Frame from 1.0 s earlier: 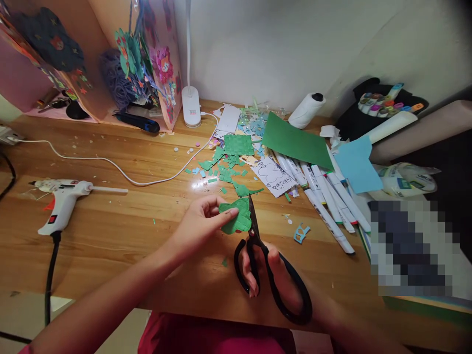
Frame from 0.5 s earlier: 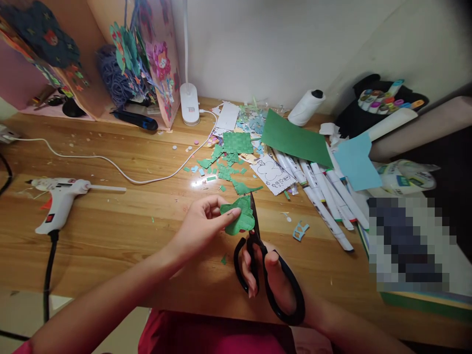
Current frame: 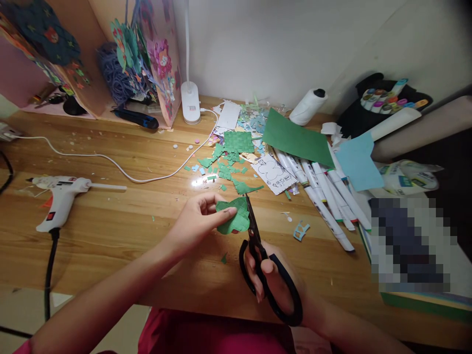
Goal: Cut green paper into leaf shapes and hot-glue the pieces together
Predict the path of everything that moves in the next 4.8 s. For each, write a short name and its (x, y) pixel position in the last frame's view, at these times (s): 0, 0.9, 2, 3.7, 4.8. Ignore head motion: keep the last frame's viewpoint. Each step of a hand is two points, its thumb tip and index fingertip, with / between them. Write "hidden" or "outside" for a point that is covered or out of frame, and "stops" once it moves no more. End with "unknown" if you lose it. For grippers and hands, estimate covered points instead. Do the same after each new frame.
green clover-shaped paper cutout: (234, 215) (227, 226) (233, 216) (228, 214) (239, 221)
left hand: (241, 211)/(228, 213) (236, 223)/(223, 226) (238, 211)/(231, 214) (237, 210)/(229, 211) (242, 215)/(228, 219)
right hand: (264, 261)/(248, 272) (278, 267)/(250, 279) (281, 239)/(243, 263) unknown

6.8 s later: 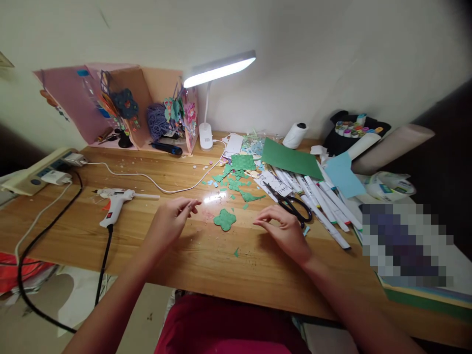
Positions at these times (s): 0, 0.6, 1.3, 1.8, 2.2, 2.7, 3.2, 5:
green clover-shaped paper cutout: (225, 219) (225, 219) (225, 219) (225, 219) (225, 219) (225, 219) (228, 213) (222, 204)
white hot glue gun: (117, 201) (117, 201) (117, 201) (117, 201) (115, 200) (238, 220) (277, 220) hidden
left hand: (197, 204)/(201, 207) (241, 224)/(241, 233) (235, 224)/(235, 231) (172, 198)/(169, 204) (129, 211)/(110, 211) (241, 245)/(229, 252) (223, 219)/(224, 211) (224, 210)/(223, 213)
right hand: (254, 221)/(257, 225) (252, 226)/(243, 226) (254, 230)/(241, 226) (259, 224)/(263, 228) (260, 216)/(250, 210) (265, 240)/(238, 241) (266, 227)/(255, 237) unknown

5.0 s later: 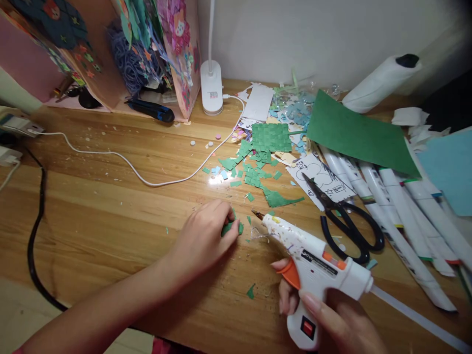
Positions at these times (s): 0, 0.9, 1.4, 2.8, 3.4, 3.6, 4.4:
white hot glue gun: hidden (311, 264) (324, 266) (316, 285) (310, 282) (308, 283) (303, 282)
left hand: (234, 222)/(231, 226) (233, 220)/(232, 224) (229, 218)/(231, 221) (233, 236)/(232, 238) stops

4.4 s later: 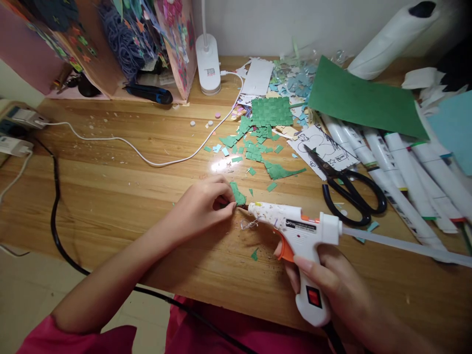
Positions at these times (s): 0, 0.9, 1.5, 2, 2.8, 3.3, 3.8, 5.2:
white hot glue gun: (301, 232) (297, 227) (297, 226) (297, 226) (310, 222) (316, 217) (327, 213) (336, 208)
left hand: (233, 204)/(234, 209) (232, 204)/(234, 209) (232, 202)/(233, 207) (233, 204)/(235, 199) (231, 205)/(237, 202) (231, 208)/(238, 203) (236, 208)/(238, 201) (227, 190)/(223, 179)
right hand: (289, 250)/(294, 277) (285, 242)/(289, 266) (287, 242)/(294, 268) (285, 241)/(296, 272) (297, 237)/(300, 264) (303, 228)/(302, 265) (312, 225)/(305, 259) (322, 220)/(313, 254)

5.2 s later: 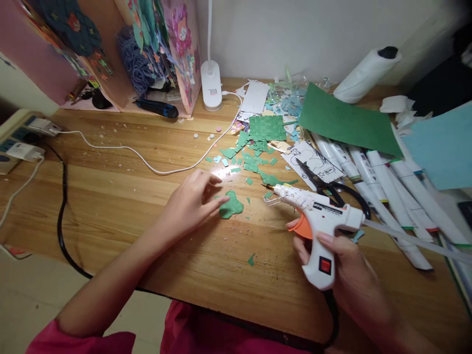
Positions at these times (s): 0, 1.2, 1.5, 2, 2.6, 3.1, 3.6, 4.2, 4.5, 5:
green clover-shaped paper cutout: (231, 205) (239, 208) (238, 207) (235, 214) (234, 219) (235, 220) (224, 205) (229, 201) (224, 201) (224, 202)
white hot glue gun: (322, 216) (306, 218) (305, 217) (304, 221) (302, 221) (302, 221) (310, 220) (325, 224) (324, 224) (301, 224)
left hand: (227, 197)/(223, 187) (245, 207)/(238, 211) (245, 211)/(236, 213) (248, 215)/(238, 223) (247, 220)/(233, 228) (249, 226)/(236, 233) (235, 208)/(230, 201) (231, 205)/(231, 212) (226, 216)/(234, 202) (230, 205)/(227, 203)
right hand: (311, 227)/(303, 258) (292, 231)/(265, 221) (290, 233)/(263, 221) (286, 237)/(259, 223) (286, 239)/(263, 225) (284, 239)/(263, 227) (290, 234)/(271, 223) (306, 237)/(283, 222) (305, 239)/(281, 237) (290, 239)/(271, 236)

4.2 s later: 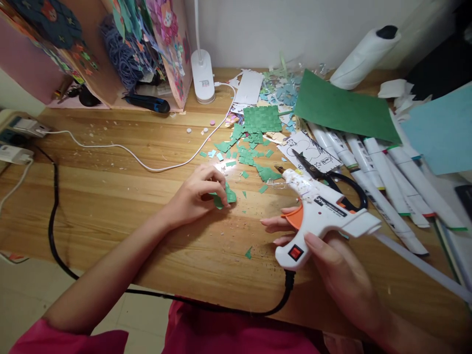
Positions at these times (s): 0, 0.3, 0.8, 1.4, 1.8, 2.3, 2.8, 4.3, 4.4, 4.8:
white hot glue gun: (321, 214) (320, 214) (297, 216) (297, 215) (298, 215) (298, 215) (299, 215) (294, 217) stops
left hand: (226, 200)/(226, 207) (221, 211)/(229, 197) (226, 199)/(223, 198) (230, 199)/(223, 198) (227, 202)/(225, 195) (225, 201)/(228, 198) (226, 200)/(225, 198) (228, 201)/(223, 202) stops
right hand: (301, 228)/(279, 214) (301, 230)/(277, 230) (286, 231)/(268, 229) (285, 229)/(269, 228) (287, 230)/(270, 228) (287, 229)/(271, 228) (287, 231)/(270, 231) (284, 234)/(267, 239) stops

